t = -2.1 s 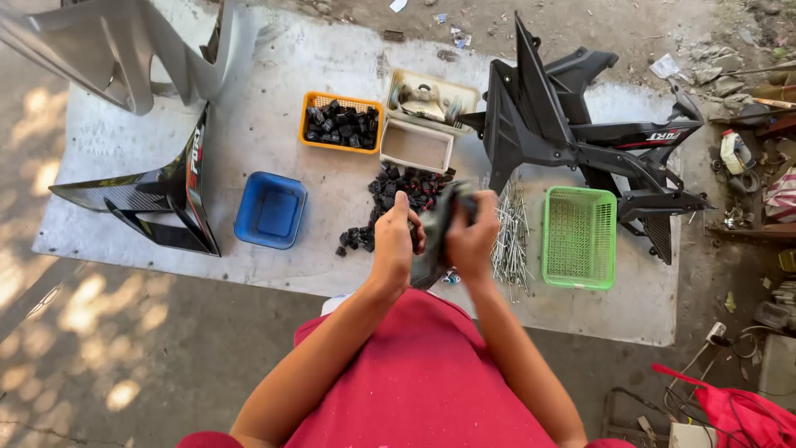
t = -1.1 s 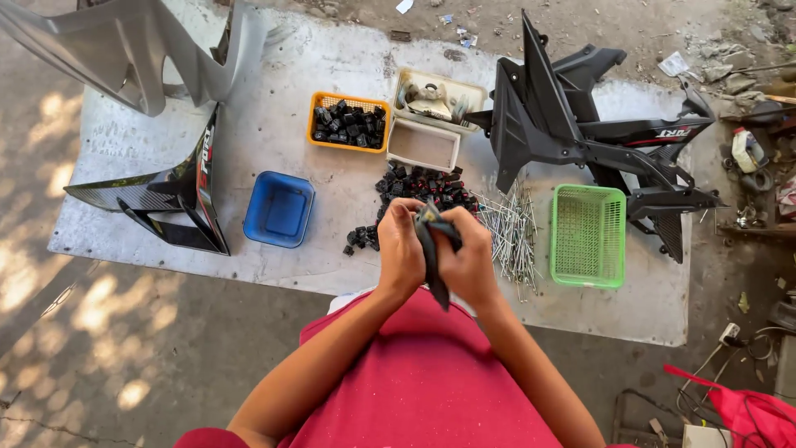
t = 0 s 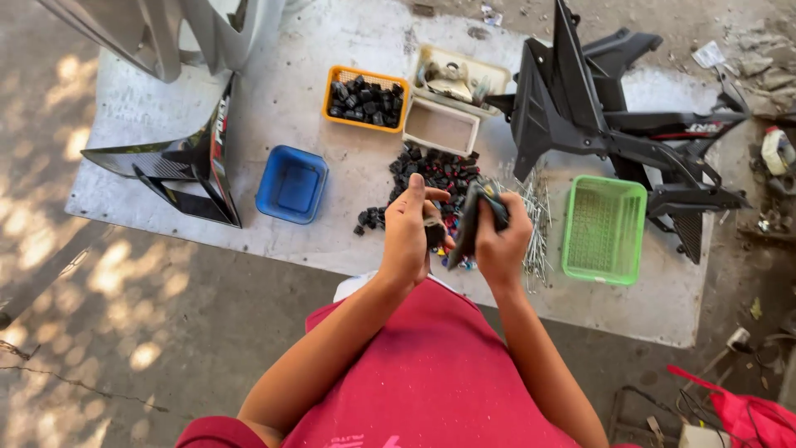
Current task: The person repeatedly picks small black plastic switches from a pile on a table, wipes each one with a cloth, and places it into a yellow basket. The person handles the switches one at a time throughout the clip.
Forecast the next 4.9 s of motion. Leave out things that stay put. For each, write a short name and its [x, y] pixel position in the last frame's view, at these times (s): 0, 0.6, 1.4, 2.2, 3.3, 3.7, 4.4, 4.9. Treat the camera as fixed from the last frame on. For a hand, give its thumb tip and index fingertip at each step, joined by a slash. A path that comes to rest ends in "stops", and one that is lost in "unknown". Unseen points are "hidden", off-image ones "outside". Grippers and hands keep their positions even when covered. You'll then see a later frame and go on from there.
grey-blue wiping cloth: [474, 217] [442, 222] [402, 195] [399, 230] [453, 215] [459, 192] [479, 183] [480, 187]
small black plastic switch: [433, 231] [395, 158] [373, 115] hidden hidden hidden hidden hidden
left hand: [414, 175]/[445, 196] [418, 190]/[444, 228] [382, 115]/[370, 105] [365, 220]/[356, 216] [432, 197]/[443, 210] [441, 172]/[450, 182] [459, 166]/[471, 163] [458, 160]/[474, 161]
right hand: [482, 204]/[483, 206] [440, 208]/[442, 214] [408, 194]/[407, 187] [405, 226]/[403, 218] [450, 210]/[448, 208] [456, 189]/[455, 189] [477, 182]/[476, 181] [474, 191]/[477, 195]

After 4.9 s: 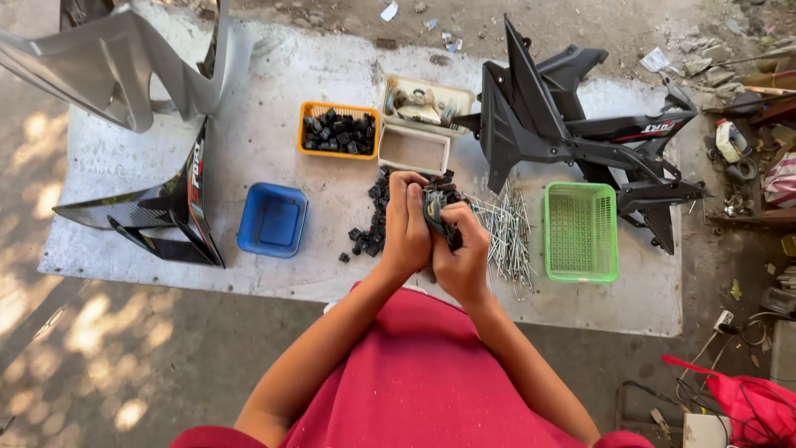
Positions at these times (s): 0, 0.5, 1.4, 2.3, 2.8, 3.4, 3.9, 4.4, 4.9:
grey-blue wiping cloth: [438, 214] [458, 219] [406, 242] [385, 264] [397, 248] [395, 248] [399, 246] [428, 241] [465, 261]
small black plastic switch: hidden [435, 194] hidden hidden [335, 154] [345, 138] hidden hidden hidden
small black plastic switch: hidden hidden [352, 227] [352, 227] [352, 227] [352, 227] [352, 227] [385, 235] [446, 250]
left hand: [413, 190]/[429, 189] [439, 194]/[443, 178] [385, 183]/[396, 184] [353, 197]/[375, 223] [342, 153]/[335, 150] [353, 137]/[353, 132] [354, 234]/[354, 223] [415, 236]/[423, 226] [454, 256]/[454, 240]
right hand: [432, 218]/[435, 222] [470, 202]/[468, 202] [405, 227]/[403, 231] [386, 249]/[380, 243] [406, 239]/[403, 235] [400, 244]/[399, 240] [405, 246]/[402, 239] [435, 243]/[431, 226] [471, 255]/[467, 244]

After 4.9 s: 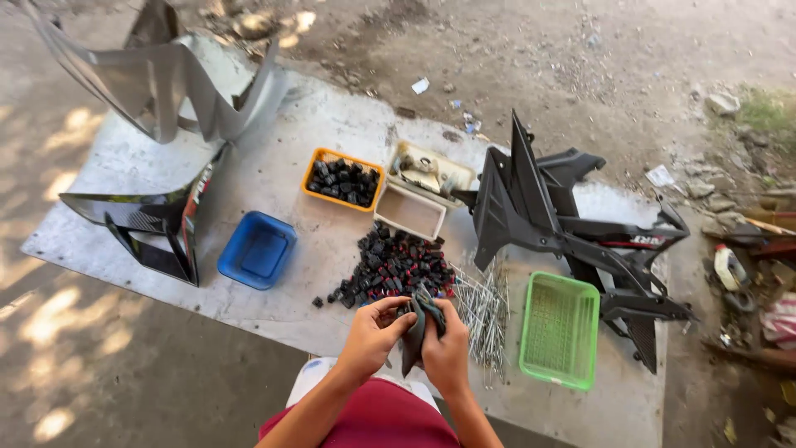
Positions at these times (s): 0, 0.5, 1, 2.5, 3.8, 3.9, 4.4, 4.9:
grey-blue wiping cloth: [418, 326] [423, 333] [416, 336] [357, 289] [392, 307] [387, 307] [342, 289] [358, 277]
left hand: [409, 318]/[413, 302] [419, 323]/[422, 308] [404, 324]/[413, 323] [346, 234]/[368, 271] [368, 266]/[386, 291] [354, 260]/[377, 292] [313, 228]/[350, 267] [333, 220]/[360, 260]
right hand: [424, 321]/[422, 308] [431, 335]/[429, 327] [420, 321]/[415, 310] [368, 295]/[350, 272] [393, 299]/[384, 286] [389, 293]/[379, 281] [352, 279]/[348, 270] [368, 273]/[359, 266]

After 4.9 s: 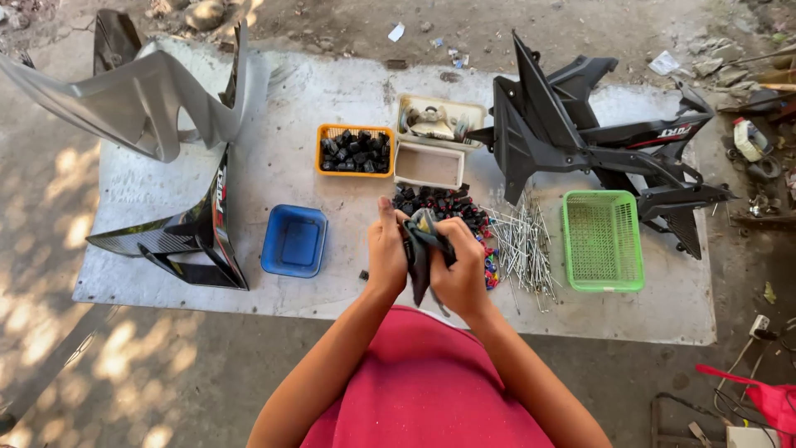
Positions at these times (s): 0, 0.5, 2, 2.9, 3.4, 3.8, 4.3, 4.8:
grey-blue wiping cloth: [422, 249] [464, 246] [378, 263] [407, 245] [418, 256] [436, 264] [458, 261] [457, 253]
small black plastic switch: [363, 275] [363, 275] [363, 275] [363, 275] [362, 266] [415, 269] [432, 270] hidden
left hand: [376, 202]/[410, 233] [428, 207]/[460, 229] [360, 214]/[380, 226] [355, 196]/[349, 182] [367, 269]/[366, 261] [430, 263]/[430, 254] [448, 263]/[448, 256] [447, 238]/[447, 227]
right hand: [429, 243]/[421, 238] [461, 250]/[458, 243] [387, 260]/[380, 253] [413, 238]/[409, 235] [424, 252]/[424, 243] [437, 254]/[435, 249] [460, 258]/[453, 250] [464, 245]/[458, 234]

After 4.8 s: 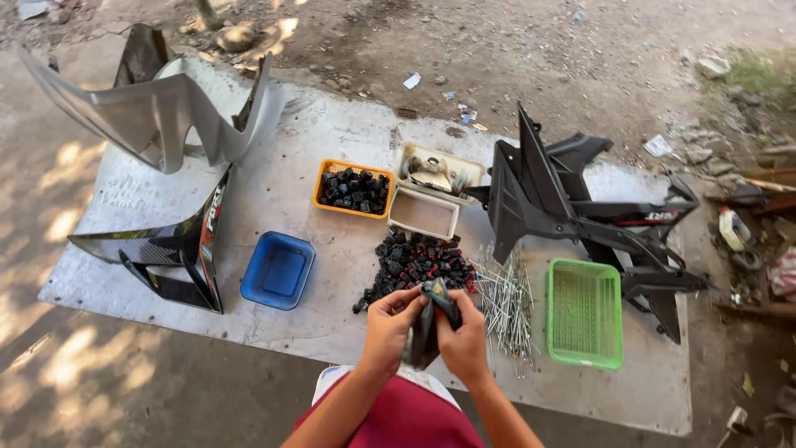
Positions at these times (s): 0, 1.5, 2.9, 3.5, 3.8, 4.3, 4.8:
grey-blue wiping cloth: [429, 320] [451, 319] [402, 319] [395, 295] [406, 288] [403, 297] [438, 297]
left hand: [422, 302]/[425, 291] [438, 286]/[440, 283] [364, 220]/[362, 222] [382, 254]/[384, 247] [370, 309]/[368, 283] [395, 280]/[404, 279] [414, 269]/[433, 270]
right hand: [437, 313]/[433, 302] [455, 309]/[454, 303] [405, 307]/[405, 307] [400, 287]/[399, 291] [413, 287]/[412, 285] [405, 297]/[404, 293] [435, 305]/[431, 298]

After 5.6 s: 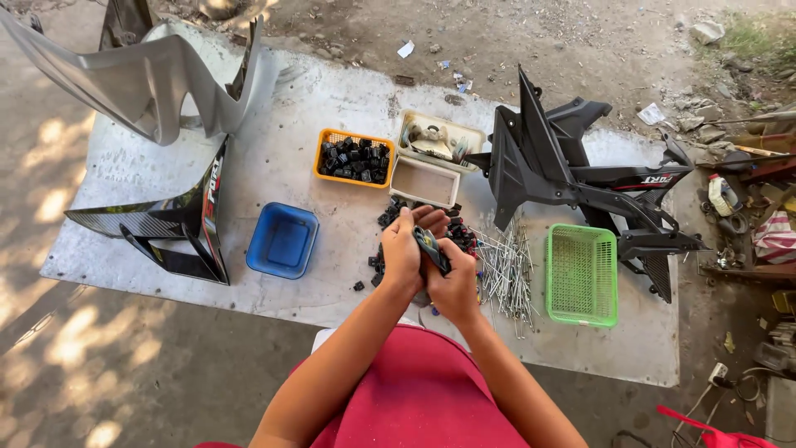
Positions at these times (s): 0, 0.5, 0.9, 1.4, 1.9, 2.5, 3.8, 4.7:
grey-blue wiping cloth: [430, 253] [436, 260] [442, 278] [443, 261] [448, 265] [446, 300] [413, 259] [412, 279]
small black plastic switch: [358, 286] [358, 286] [358, 286] [358, 286] [358, 286] [358, 286] [358, 286] [395, 283]
left hand: [403, 210]/[430, 209] [413, 215]/[432, 233] [442, 220]/[444, 231] [428, 238]/[445, 218] [430, 246]/[444, 238] [440, 237]/[441, 239] [371, 170]/[370, 157] [401, 288]/[404, 280]
right hand: [422, 252]/[421, 255] [431, 254]/[430, 254] [436, 273]/[431, 265] [438, 270]/[439, 261] [450, 267]/[450, 255] [453, 265]/[443, 253] [423, 245]/[419, 244] [417, 276]/[415, 269]

